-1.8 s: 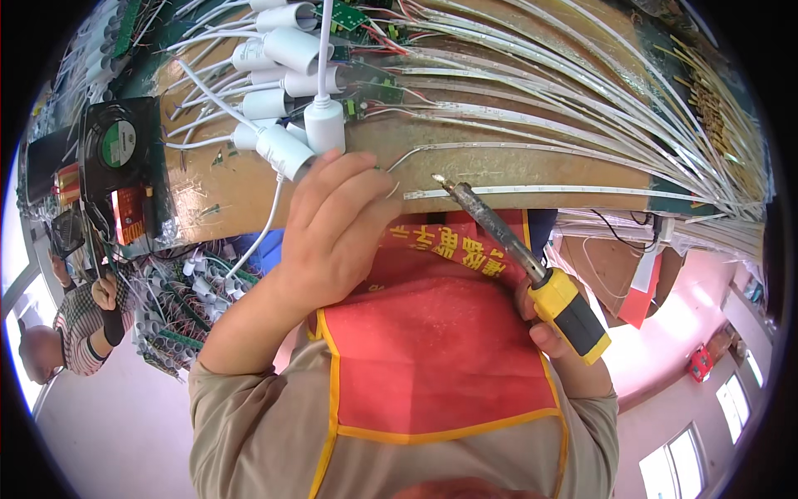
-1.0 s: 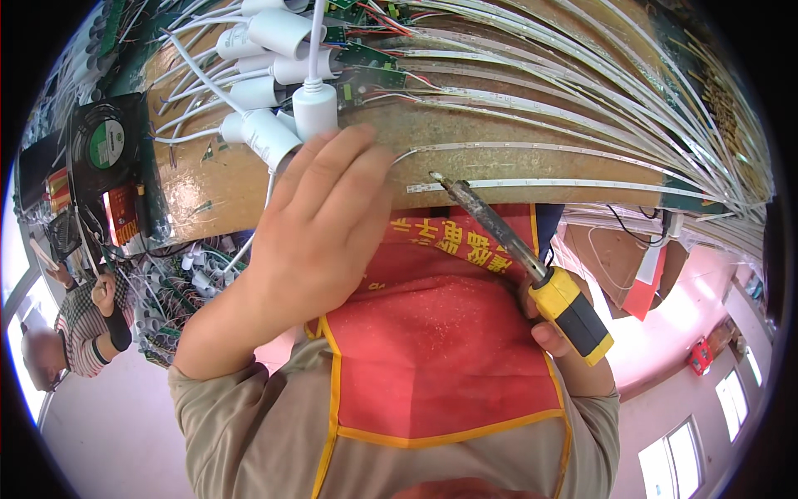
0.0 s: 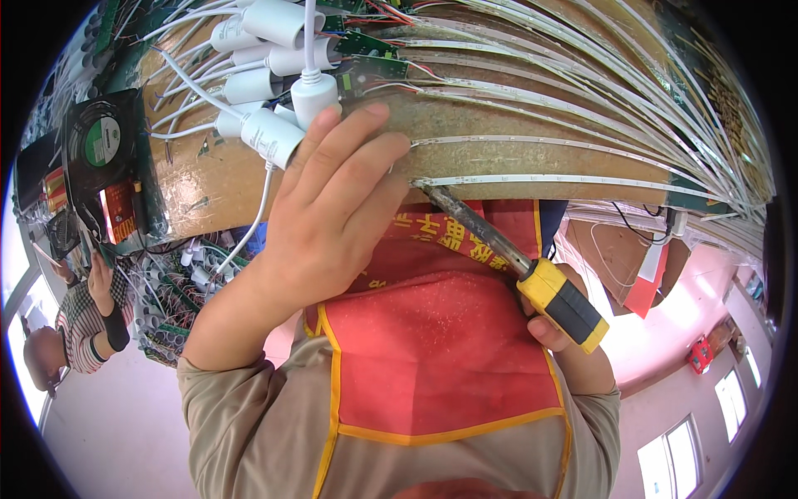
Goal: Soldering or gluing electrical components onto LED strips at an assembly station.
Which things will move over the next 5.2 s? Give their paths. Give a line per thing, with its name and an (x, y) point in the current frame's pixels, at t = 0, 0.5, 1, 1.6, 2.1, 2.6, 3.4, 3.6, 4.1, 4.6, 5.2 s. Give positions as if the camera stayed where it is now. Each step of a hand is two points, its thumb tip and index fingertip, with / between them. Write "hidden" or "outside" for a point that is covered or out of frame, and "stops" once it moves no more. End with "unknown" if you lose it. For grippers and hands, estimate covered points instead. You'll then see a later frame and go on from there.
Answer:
yellow soldering gun: (549, 289) (554, 292) (563, 297) (561, 298) (561, 297) (562, 298) (546, 295) (553, 297) (562, 298) stops
left hand: (378, 193)/(393, 182) (376, 195)/(393, 182) (384, 204)/(388, 180) (378, 209)/(388, 186) (380, 208)/(385, 182) (379, 192)/(391, 190) (382, 194)/(393, 186) (381, 194)/(392, 187) (385, 198)/(387, 182) (381, 196)/(391, 188) (374, 177)/(368, 162)
right hand: (517, 329)/(518, 291) (521, 332)/(529, 299) (531, 330)/(526, 295) (531, 331)/(526, 293) (529, 330)/(526, 295) (528, 329)/(526, 294) (520, 326)/(530, 306) (519, 330)/(520, 294) stops

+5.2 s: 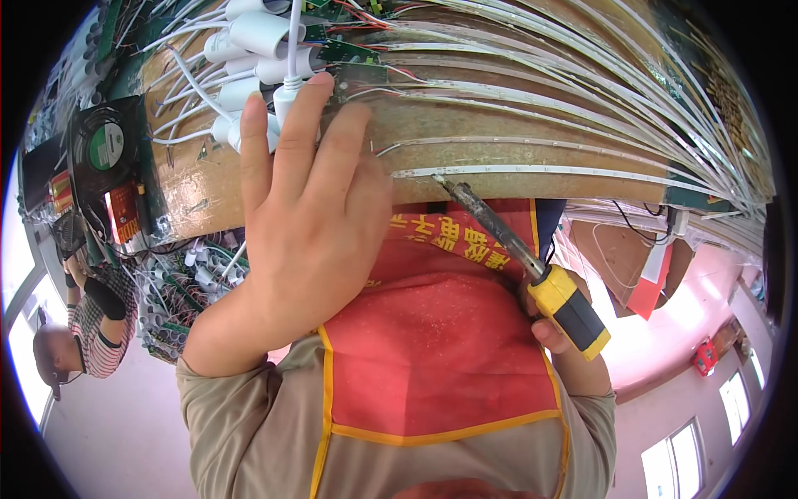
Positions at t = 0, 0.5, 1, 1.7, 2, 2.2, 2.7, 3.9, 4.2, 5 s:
yellow soldering gun: (557, 296) (555, 292) (553, 287) (552, 285) (554, 286) (557, 288) (560, 290) (549, 286) (544, 283) (592, 284)
left hand: (366, 179)/(358, 165) (359, 179)/(358, 174) (358, 170)/(354, 156) (358, 166)/(363, 167) (366, 186)/(380, 186) (369, 192)/(382, 176) (365, 180)/(375, 171) stops
right hand: (523, 329)/(521, 291) (523, 326)/(519, 286) (522, 323)/(518, 282) (523, 321)/(518, 283) (524, 321)/(518, 283) (526, 322)/(519, 283) (526, 323)/(520, 287) (518, 326)/(526, 295) (514, 324)/(510, 286) (551, 326)/(548, 281)

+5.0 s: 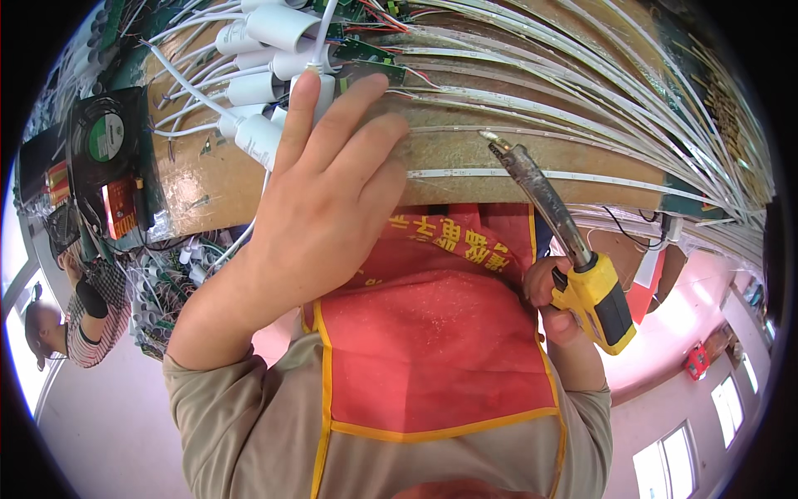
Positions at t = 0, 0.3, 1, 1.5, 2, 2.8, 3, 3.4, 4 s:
yellow soldering gun: (590, 287) (605, 285) (618, 282) (649, 281) (705, 263) (715, 204) (719, 194) (726, 275) (644, 202)
bundle of white LED strips with sockets: (555, 77) (555, 77) (555, 77) (555, 77) (555, 77) (574, 87) (581, 80) (596, 61) (642, 55)
left hand: (375, 184)/(382, 176) (373, 184)/(381, 175) (380, 185)/(377, 173) (377, 190)/(382, 168) (490, 156)/(558, 102) (629, 141)/(656, 102) (628, 125)/(643, 104) (667, 113)/(664, 98) (719, 127)/(716, 105)
right hand: (550, 327)/(546, 283) (565, 335)/(567, 254) (582, 335)/(585, 237) (609, 330)/(618, 231) (688, 289)/(690, 219) (715, 211)/(711, 171) (719, 205)/(716, 163) (721, 286)/(730, 236) (650, 212)/(630, 200)

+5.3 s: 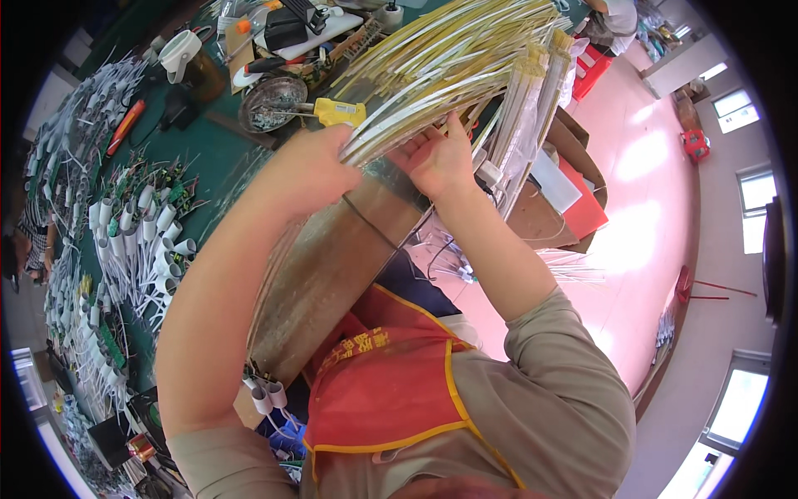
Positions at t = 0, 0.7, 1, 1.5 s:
bundle of white LED strips with sockets: (362, 143) (344, 183) (343, 190) (313, 169)
left hand: (353, 178)/(346, 161) (263, 276)/(256, 237) (242, 288)/(240, 252) (184, 300)/(176, 260)
right hand: (460, 103)/(406, 113) (425, 117)/(389, 134) (430, 136)/(407, 158) (419, 128)/(404, 153)

